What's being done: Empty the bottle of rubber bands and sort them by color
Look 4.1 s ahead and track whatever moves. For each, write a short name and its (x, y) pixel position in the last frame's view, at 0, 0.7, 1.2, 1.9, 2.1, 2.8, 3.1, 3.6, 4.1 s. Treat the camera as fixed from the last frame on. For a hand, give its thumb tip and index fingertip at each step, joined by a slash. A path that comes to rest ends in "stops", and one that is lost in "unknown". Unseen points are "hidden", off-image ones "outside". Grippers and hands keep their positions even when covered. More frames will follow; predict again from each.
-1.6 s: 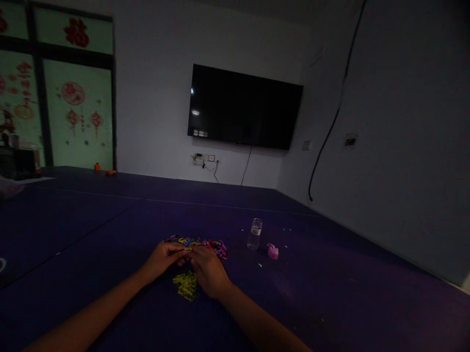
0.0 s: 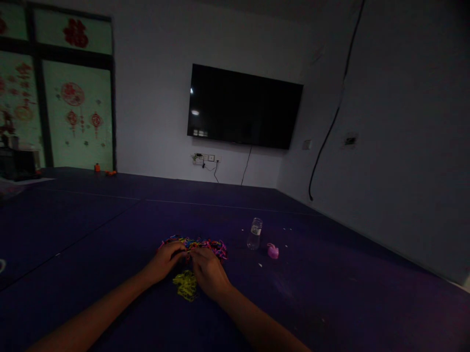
yellow rubber band: (188, 251) (186, 255) (187, 272) hidden hidden hidden hidden hidden hidden
left hand: (188, 253)/(186, 262) (188, 255)/(184, 264) (175, 240)/(177, 244) (173, 248)/(178, 251) (173, 251)/(179, 253) (189, 261)/(194, 263) (173, 244)/(176, 243) (171, 246)/(174, 251) (168, 239)/(174, 239)
right hand: (194, 261)/(184, 260) (192, 262)/(182, 265) (192, 274)/(187, 282) (195, 259)/(192, 266) (195, 258)/(192, 267) (194, 262)/(188, 262) (193, 270)/(188, 271) stops

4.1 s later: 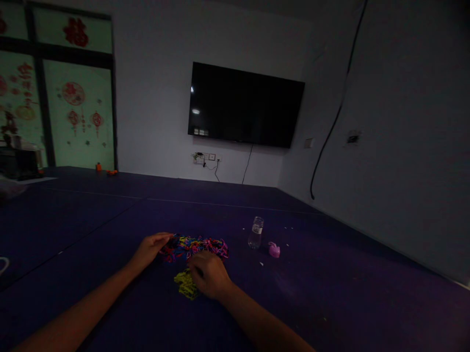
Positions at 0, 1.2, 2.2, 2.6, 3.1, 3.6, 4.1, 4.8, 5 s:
left hand: (169, 238)/(175, 238) (185, 250)/(190, 245) (175, 247)/(181, 244) (181, 255)/(188, 246) (179, 253)/(185, 248) (179, 252)/(186, 245) (180, 243)/(184, 243) (179, 246)/(183, 240) (180, 252)/(185, 244)
right hand: (192, 268)/(187, 273) (193, 261)/(185, 249) (197, 269)/(192, 275) (194, 265)/(188, 267) (195, 265)/(192, 272) (195, 264)/(191, 271) (196, 259)/(190, 258) (198, 254)/(192, 255) (197, 254)/(191, 257)

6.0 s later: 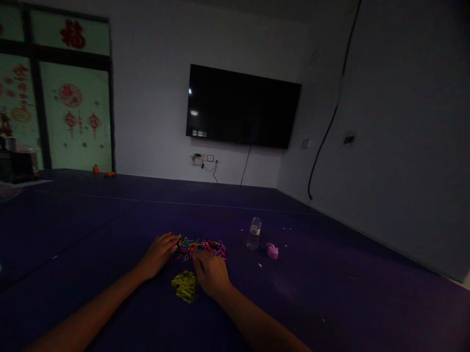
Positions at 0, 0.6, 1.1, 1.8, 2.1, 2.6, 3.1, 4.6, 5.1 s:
yellow rubber band: (180, 240) (184, 241) (186, 250) (190, 266) (185, 281) hidden hidden hidden hidden
left hand: (176, 247)/(181, 241) (177, 251)/(186, 244) (181, 259)/(192, 247) (175, 245)/(179, 243) (179, 255)/(184, 247) (179, 256)/(184, 247) (178, 246)/(182, 247) (183, 254)/(185, 252) (186, 258)/(192, 248)
right hand: (195, 257)/(190, 262) (192, 260)/(186, 247) (190, 265)/(189, 239) (191, 271)/(184, 273) (183, 285)/(186, 288) (184, 281)/(187, 285) (197, 259)/(189, 250) (201, 257)/(194, 251) (196, 255)/(189, 246)

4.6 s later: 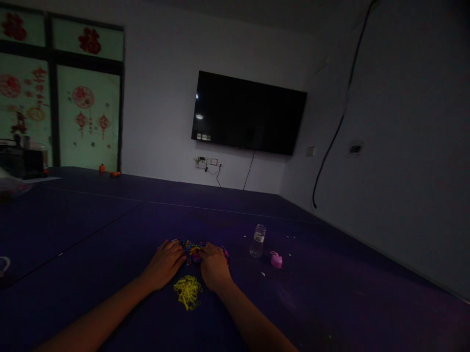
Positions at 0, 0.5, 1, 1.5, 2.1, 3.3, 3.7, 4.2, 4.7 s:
right hand: (203, 262)/(195, 255) (198, 260)/(191, 250) (200, 259)/(195, 256) (200, 257)/(194, 249) (193, 264)/(188, 254) (192, 264)/(187, 256) (193, 264)/(187, 257) (194, 262)/(188, 258) (197, 257)/(191, 256)

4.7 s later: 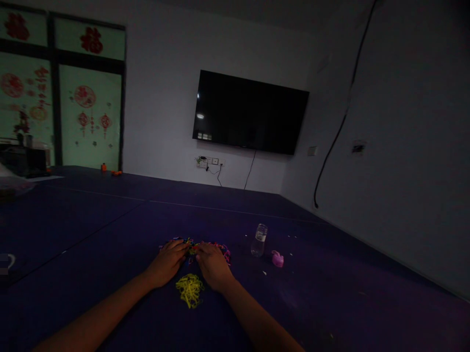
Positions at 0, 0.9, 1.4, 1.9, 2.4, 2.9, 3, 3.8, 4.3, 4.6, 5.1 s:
pile of multicolored rubber bands: (195, 251) (189, 248) (183, 247) (183, 247) (194, 247) stops
left hand: (182, 258)/(193, 250) (182, 259)/(186, 259) (181, 257)/(185, 259) (181, 257)/(186, 258) (180, 257)/(185, 256) (183, 258)/(187, 257) (185, 259)/(188, 258) (182, 259)/(187, 256) (179, 255)/(185, 254) stops
right hand: (199, 256)/(193, 254) (195, 250)/(196, 252) (195, 252)/(197, 249) (196, 252)/(194, 251) (191, 283)/(188, 282) (197, 261)/(193, 263) (197, 260)/(194, 262) (191, 270)/(190, 270) (191, 274)/(189, 276) (204, 246)/(200, 246) (201, 248)/(197, 247)

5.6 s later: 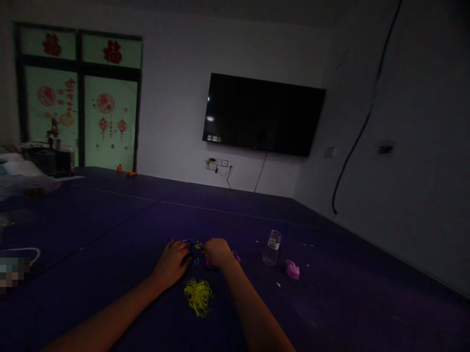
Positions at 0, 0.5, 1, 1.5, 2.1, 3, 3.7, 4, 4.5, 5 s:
pile of multicolored rubber bands: (203, 256) (203, 256) (203, 256) (203, 256) (203, 256) (203, 256) (203, 256) (191, 252) (197, 252) (199, 254)
small bunch of yellow rubber bands: (203, 249) (202, 254) (199, 245) (199, 247) (201, 241) (199, 258) (195, 271) (195, 285) hidden hidden
left hand: (190, 259)/(191, 260) (190, 259)/(194, 259) (190, 260)/(193, 259) (189, 261)/(193, 260) (190, 260)/(199, 255) unknown
right hand: (207, 252)/(206, 254) (202, 256)/(202, 258) (200, 249)/(199, 251) (200, 249)/(199, 250) (204, 241)/(199, 244) (205, 256)/(201, 255) (198, 275)/(198, 276) (196, 289)/(198, 289) (204, 250)/(196, 239) (204, 251)/(197, 250)

